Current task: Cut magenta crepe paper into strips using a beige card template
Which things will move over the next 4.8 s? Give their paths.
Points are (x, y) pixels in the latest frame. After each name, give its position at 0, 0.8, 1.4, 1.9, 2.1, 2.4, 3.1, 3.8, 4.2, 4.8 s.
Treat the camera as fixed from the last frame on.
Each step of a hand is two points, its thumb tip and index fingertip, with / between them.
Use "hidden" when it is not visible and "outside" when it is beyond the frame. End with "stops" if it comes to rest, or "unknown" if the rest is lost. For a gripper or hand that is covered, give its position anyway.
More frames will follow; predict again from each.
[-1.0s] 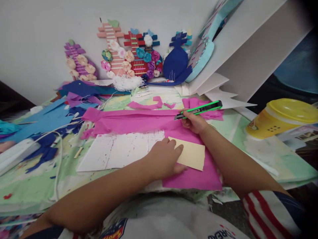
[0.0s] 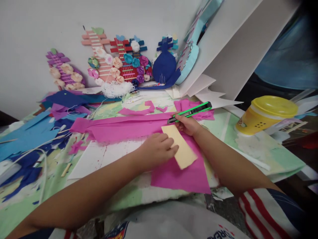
green and black utility knife: (191, 112) (185, 161) (177, 169) (176, 167) (177, 167) (177, 168) (200, 115) (190, 119) (188, 118) (191, 120)
beige card template: (180, 147) (168, 153) (165, 153) (164, 153) (164, 151) (165, 152) (174, 153) stops
left hand: (172, 149)/(175, 148) (162, 183)/(159, 181) (162, 183)/(159, 183) (163, 184)/(159, 182) (163, 182)/(159, 179) (158, 161)/(161, 159) (172, 152)/(169, 144) (166, 157)/(170, 145) (169, 155)/(170, 145) (169, 154)/(170, 145)
right hand: (175, 115)/(172, 116) (170, 143)/(167, 135) (167, 159)/(163, 145) (165, 159)/(163, 145) (166, 159)/(163, 145) (167, 159)/(163, 145) (176, 112)/(174, 113) (168, 128)/(168, 126) (169, 128)/(168, 128) (170, 129)/(169, 130)

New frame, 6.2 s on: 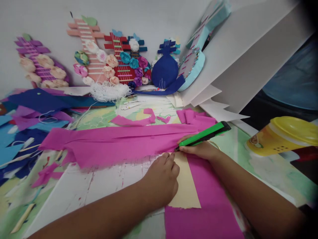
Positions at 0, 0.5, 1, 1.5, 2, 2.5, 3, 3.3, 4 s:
green and black utility knife: (203, 136) (204, 138) (201, 136) (205, 135) (206, 137) (206, 135) (207, 134) (211, 133) (211, 135)
left hand: (176, 179)/(175, 169) (176, 178)/(176, 169) (180, 178)/(180, 160) stops
right hand: (180, 149)/(178, 147) (181, 150)/(177, 147) (180, 150)/(177, 148) (182, 148)/(180, 147) (184, 151)/(180, 146) (185, 151)/(183, 149) (186, 151)/(184, 149) (189, 148)/(186, 146) (190, 150)/(188, 147)

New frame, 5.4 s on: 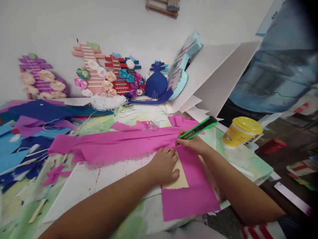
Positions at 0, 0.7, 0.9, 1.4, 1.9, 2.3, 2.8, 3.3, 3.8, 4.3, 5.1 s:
green and black utility knife: (197, 129) (192, 132) (191, 132) (193, 130) (193, 130) (189, 130) stops

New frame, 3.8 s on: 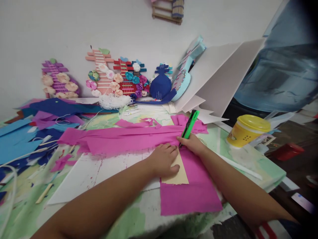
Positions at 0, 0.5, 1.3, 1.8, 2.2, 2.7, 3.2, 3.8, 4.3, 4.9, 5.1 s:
right hand: (177, 139)/(181, 142) (177, 138)/(181, 142) (179, 135)/(182, 141) (177, 140)/(182, 144) (179, 137)/(183, 142) (179, 141)/(183, 146) (176, 144)/(183, 147) (178, 141)/(183, 145) (177, 144)/(183, 147) stops

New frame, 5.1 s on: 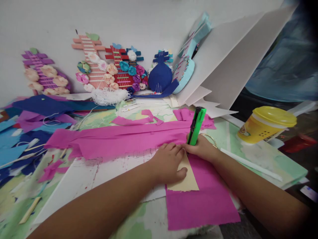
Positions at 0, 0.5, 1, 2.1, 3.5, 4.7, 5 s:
green and black utility knife: (196, 127) (200, 128) (199, 126) (199, 125) (198, 130) (202, 131) (202, 131)

